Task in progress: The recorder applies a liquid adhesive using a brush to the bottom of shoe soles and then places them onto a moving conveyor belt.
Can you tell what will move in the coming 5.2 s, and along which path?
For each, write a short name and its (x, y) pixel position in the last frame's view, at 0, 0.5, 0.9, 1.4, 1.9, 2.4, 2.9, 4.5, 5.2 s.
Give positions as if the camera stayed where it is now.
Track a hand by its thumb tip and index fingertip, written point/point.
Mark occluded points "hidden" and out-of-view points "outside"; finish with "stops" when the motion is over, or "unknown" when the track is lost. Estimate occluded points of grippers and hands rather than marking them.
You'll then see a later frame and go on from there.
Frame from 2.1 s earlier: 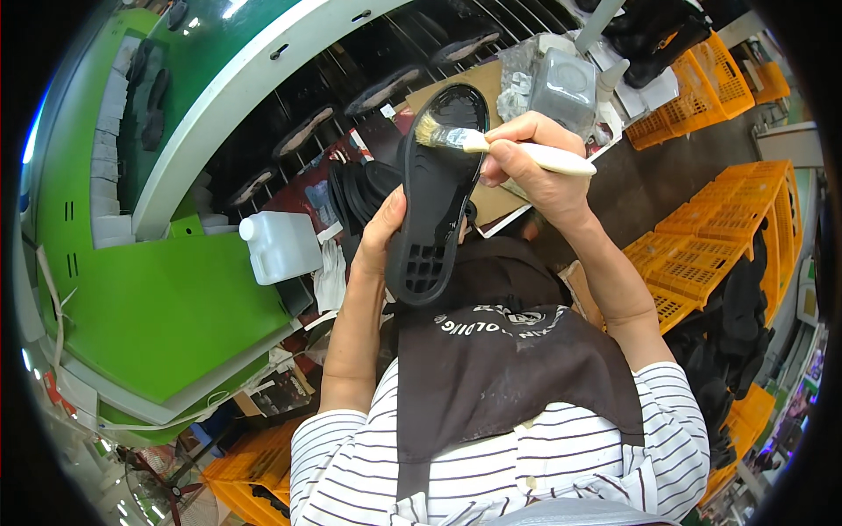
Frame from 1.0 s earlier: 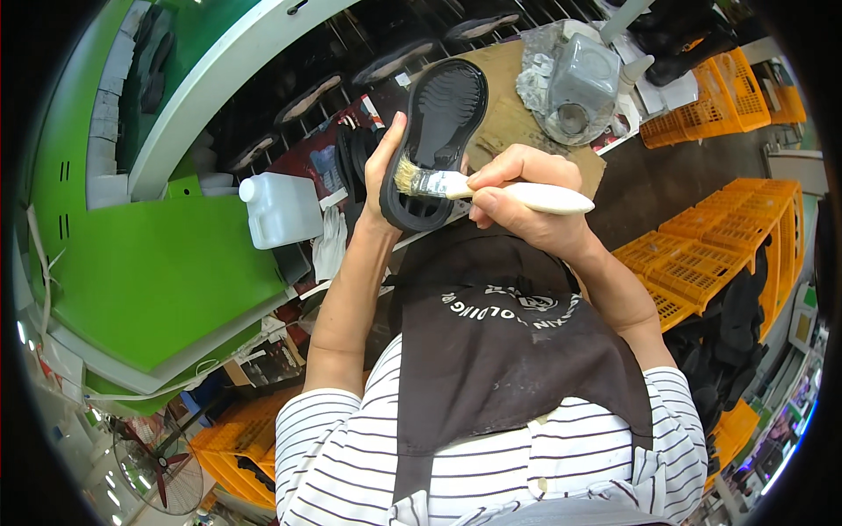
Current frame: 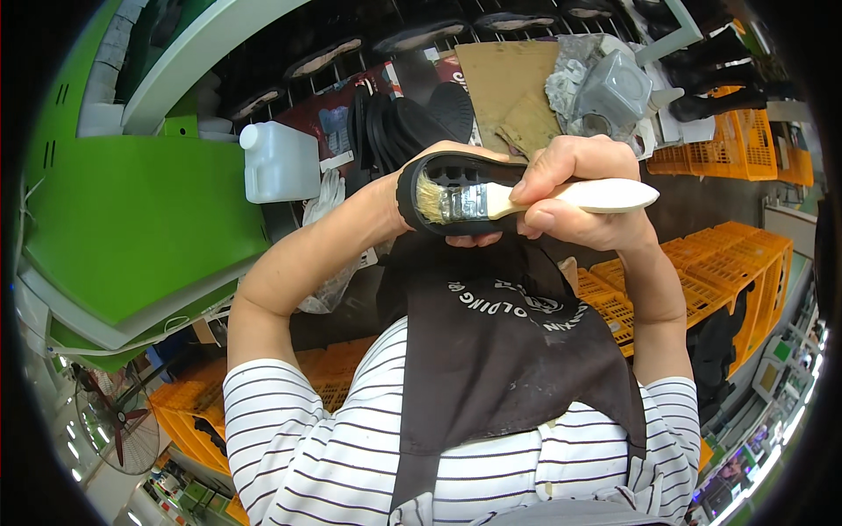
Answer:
white-handled glue brush: (533, 199) (526, 188) (530, 189) (609, 181) (583, 159) (524, 217) (501, 228) (611, 155) (630, 137)
black shoe sole: (480, 191) (484, 207) (484, 217) (470, 175) (477, 184) (463, 156) (447, 146) outside outside
black shoe sole: hidden hidden hidden hidden hidden hidden hidden (460, 147) (350, 28)
left hand: (499, 162)/(520, 197) (504, 194)/(505, 205) (505, 204)/(506, 211) (450, 127)/(491, 182) (449, 143)/(501, 188) (422, 128)/(477, 147) (408, 127)/(464, 148) (474, 196)/(488, 170) (271, 65)/(272, 54)
right hand: (527, 216)/(525, 194) (528, 222)/(522, 196) (534, 224)/(522, 208) (605, 203)/(602, 196) (576, 173)/(569, 160) (519, 230)/(508, 212) (498, 238)/(495, 227) (615, 154)/(605, 143) (624, 121)/(617, 134)

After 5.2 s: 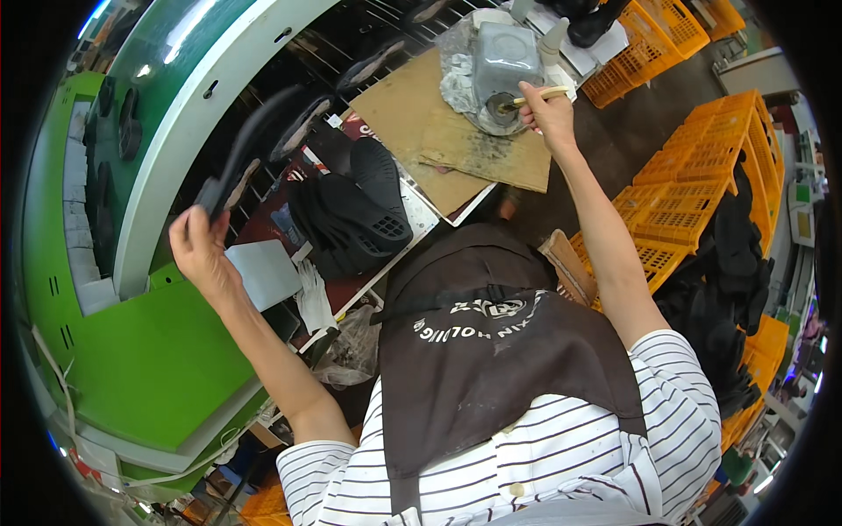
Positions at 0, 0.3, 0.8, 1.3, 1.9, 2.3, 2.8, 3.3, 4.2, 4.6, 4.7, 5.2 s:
white-handled glue brush: (537, 96) (533, 98) (548, 105) (531, 130) (532, 125) (501, 143) (437, 175) (408, 203) (406, 145) (394, 120) (401, 112) (413, 151)
black shoe sole: (243, 151) (209, 195) (233, 190) (305, 182) (335, 163) (347, 174) (363, 176) (380, 167) (392, 201) (374, 200) (368, 202) (370, 211)
left hand: (200, 213)/(199, 202) (216, 273)/(227, 221) (210, 239)/(248, 181) (333, 200)/(307, 142) (389, 160)/(343, 116) (421, 152)/(356, 99) (431, 149)/(360, 105) (393, 143)/(389, 109) (427, 265)/(421, 221) (382, 240)/(398, 203) (355, 234)/(385, 202) (323, 227)/(377, 217)
right hand: (522, 85)/(525, 100) (516, 89)/(521, 103) (541, 93)/(538, 104) (525, 134)/(521, 127) (547, 123)/(537, 120) (515, 148)/(503, 139) (441, 175)/(433, 169) (403, 200)/(398, 199) (399, 140)/(393, 144) (385, 114)/(380, 121) (390, 106)/(385, 114) (402, 150)/(396, 156)

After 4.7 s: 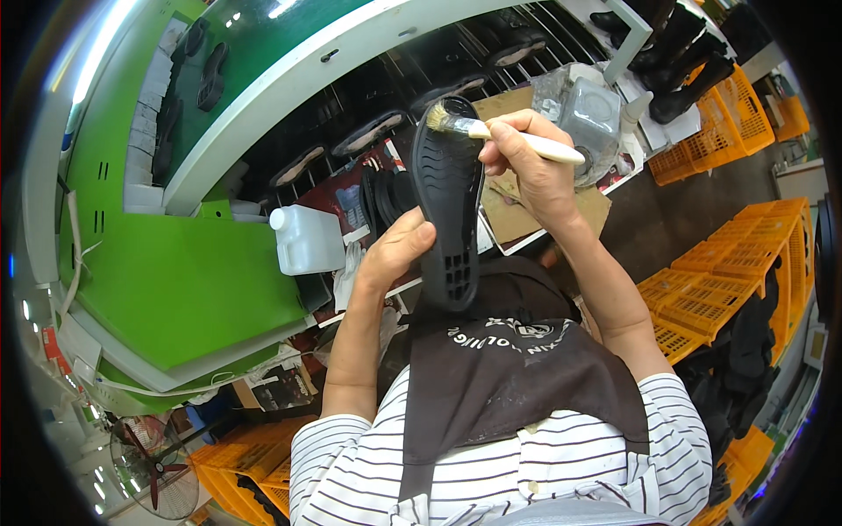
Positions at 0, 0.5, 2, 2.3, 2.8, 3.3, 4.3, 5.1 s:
white-handled glue brush: (504, 137) (507, 172) (484, 254) (487, 261) (479, 250) (539, 222) (494, 263) (505, 187)
black shoe sole: (449, 204) (444, 213) (458, 230) (465, 253) (478, 269) (452, 239) (450, 216) (446, 212)
left hand: (433, 227)/(461, 210) (401, 213)/(448, 221) (442, 230)/(460, 202) (463, 225)/(488, 248) (468, 256)/(487, 255) (428, 205)/(458, 239) (415, 205)/(458, 211) (409, 206)/(456, 216)
right hand: (498, 128)/(490, 133) (499, 167)/(490, 171) (471, 257)/(469, 257) (480, 273)/(480, 266) (485, 275)/(474, 263) (546, 239)/(535, 233) (488, 272)/(482, 258) (494, 213)/(484, 202)

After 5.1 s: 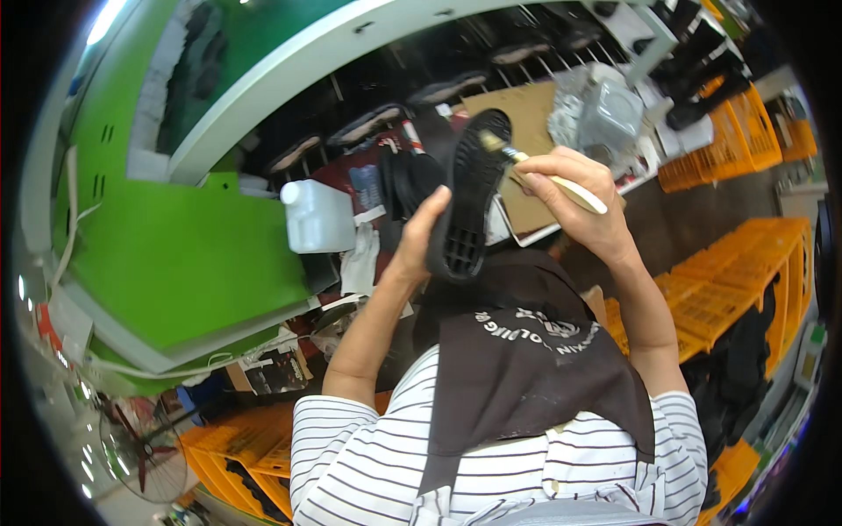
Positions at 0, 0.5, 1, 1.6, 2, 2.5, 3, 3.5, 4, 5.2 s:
white-handled glue brush: (542, 172) (589, 164) (627, 167) (624, 174) (629, 165) (621, 160) (639, 165) (623, 175) (614, 185) (536, 191)
black shoe sole: (470, 196) (387, 140) (280, 11) stops
black shoe sole: hidden hidden hidden hidden hidden (401, 183) (374, 176) (409, 153) (418, 160) (493, 169)
black shoe sole: hidden hidden (441, 199) (439, 193) (453, 180) (473, 188) stops
left hand: (435, 186)/(481, 201) (347, 143)/(418, 137) (230, 35)/(227, 37) (474, 246)/(470, 209) (434, 230)/(428, 195) (404, 219)/(386, 198) (389, 212)/(393, 177) (374, 171)/(415, 150) (454, 181)/(427, 127) (543, 200)/(497, 125)
right hand: (529, 197)/(520, 186) (600, 173)/(584, 162) (631, 166)/(622, 154) (617, 164)/(607, 156) (619, 153)/(615, 157) (616, 142)/(611, 159) (656, 153)/(637, 159) (626, 165)/(617, 167) (614, 186)/(610, 176) (537, 187)/(527, 185)

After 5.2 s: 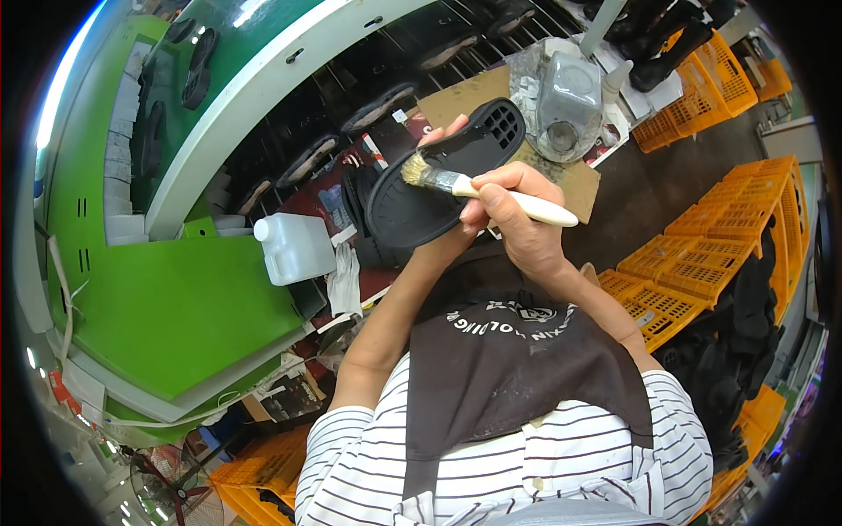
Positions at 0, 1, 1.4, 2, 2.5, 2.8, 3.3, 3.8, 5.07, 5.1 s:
white-handled glue brush: (488, 192) (509, 140) (498, 161) (469, 209) (460, 224) (461, 229) (458, 227) (477, 226) (512, 182) (511, 186)
black shoe sole: (445, 175) (466, 206) (440, 209) (415, 189) (407, 189) (428, 204) (455, 235) (464, 247) (441, 228) (439, 226)
left hand: (502, 197)/(441, 129) (444, 226)/(490, 203) (385, 188)/(471, 209) (358, 164)/(427, 158) (362, 155)/(418, 159) (394, 155)/(448, 167) (451, 191)/(481, 227) (471, 232)/(487, 233) (407, 189)/(458, 211) (405, 189)/(457, 210)
right hand: (487, 189)/(478, 188) (506, 134)/(493, 134) (491, 158)/(481, 157) (460, 212)/(450, 209) (449, 229)/(442, 228) (454, 238)/(446, 235) (466, 250)/(454, 236) (493, 246)/(477, 242) (497, 190)/(496, 187) (495, 194)/(494, 193)

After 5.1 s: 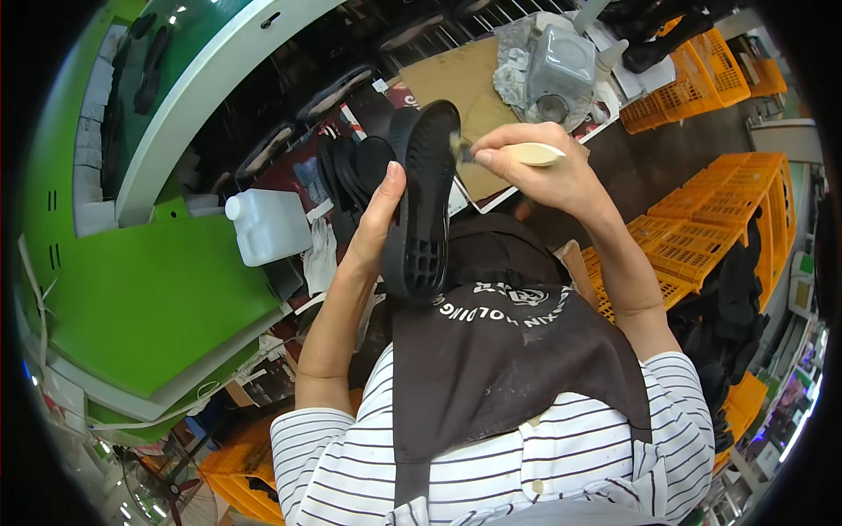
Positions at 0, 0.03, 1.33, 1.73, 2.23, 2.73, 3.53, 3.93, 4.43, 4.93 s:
white-handled glue brush: (505, 153) (503, 157) (465, 154) (531, 128) (543, 135) (554, 137) (586, 116) (581, 114) (590, 117) (572, 131)
black shoe sole: (425, 201) (422, 198) (405, 191) (356, 159) outside stops
black shoe sole: (374, 163) (374, 163) (374, 163) (374, 163) (374, 163) (374, 163) (366, 166) (347, 161) (344, 142) (338, 151)
left hand: (389, 159)/(444, 183) (387, 158)/(443, 182) (359, 165)/(423, 183) (296, 138)/(371, 123) (164, 25)/(189, 18) (367, 108)/(351, 86) (365, 196)/(361, 210) (355, 205)/(351, 170) (303, 181)/(342, 155) (344, 182)/(329, 134)
right hand: (488, 161)/(486, 157) (487, 165)/(485, 163) (453, 177)/(442, 169) (534, 134)/(519, 125) (544, 135)/(532, 127) (554, 131)/(540, 124) (582, 99)/(574, 114) (575, 99)/(568, 116) (599, 103)/(582, 112) (566, 130)/(561, 125)

